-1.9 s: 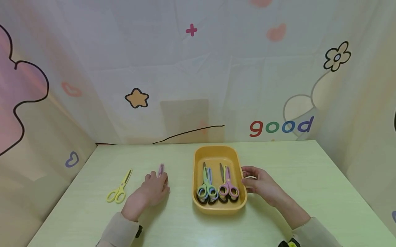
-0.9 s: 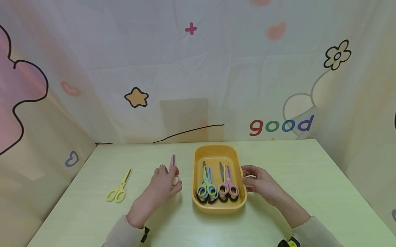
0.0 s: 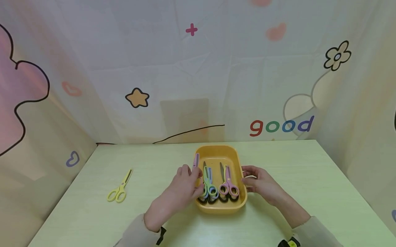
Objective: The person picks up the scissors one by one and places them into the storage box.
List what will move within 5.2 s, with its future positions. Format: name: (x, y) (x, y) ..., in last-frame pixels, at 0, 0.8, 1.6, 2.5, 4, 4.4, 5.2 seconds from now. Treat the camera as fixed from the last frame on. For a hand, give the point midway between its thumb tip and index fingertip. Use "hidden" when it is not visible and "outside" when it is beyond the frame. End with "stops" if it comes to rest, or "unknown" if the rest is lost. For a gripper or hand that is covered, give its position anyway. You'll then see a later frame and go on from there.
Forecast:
pink scissors: (196, 168) (209, 168) (209, 175) (207, 175) (207, 181) stops
left hand: (203, 176) (218, 177) (217, 181) (218, 184) (189, 173) (178, 176) (160, 182)

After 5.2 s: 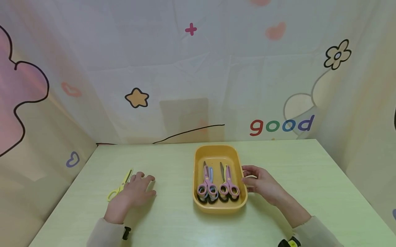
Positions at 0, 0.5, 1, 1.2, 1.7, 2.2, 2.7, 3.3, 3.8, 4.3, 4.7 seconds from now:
yellow scissors: (123, 185) (123, 185) (123, 185) (124, 184) (126, 183) (134, 182) (141, 182) (141, 182) (143, 181) (148, 178) (156, 175)
left hand: (160, 182) (149, 183) (139, 185) (137, 187) (138, 188) (146, 188) (152, 188) (152, 188) (154, 187) (158, 183) (166, 181)

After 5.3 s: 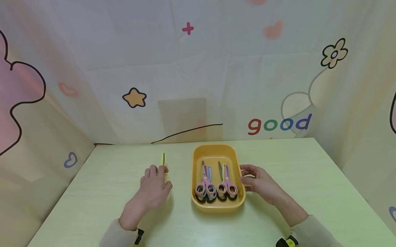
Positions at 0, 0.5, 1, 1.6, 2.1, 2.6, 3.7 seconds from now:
yellow scissors: (162, 169) (171, 166) (185, 166) (198, 167) (206, 169) (206, 174) (209, 173)
left hand: (173, 173) (180, 171) (193, 172) (207, 174) (213, 174) stops

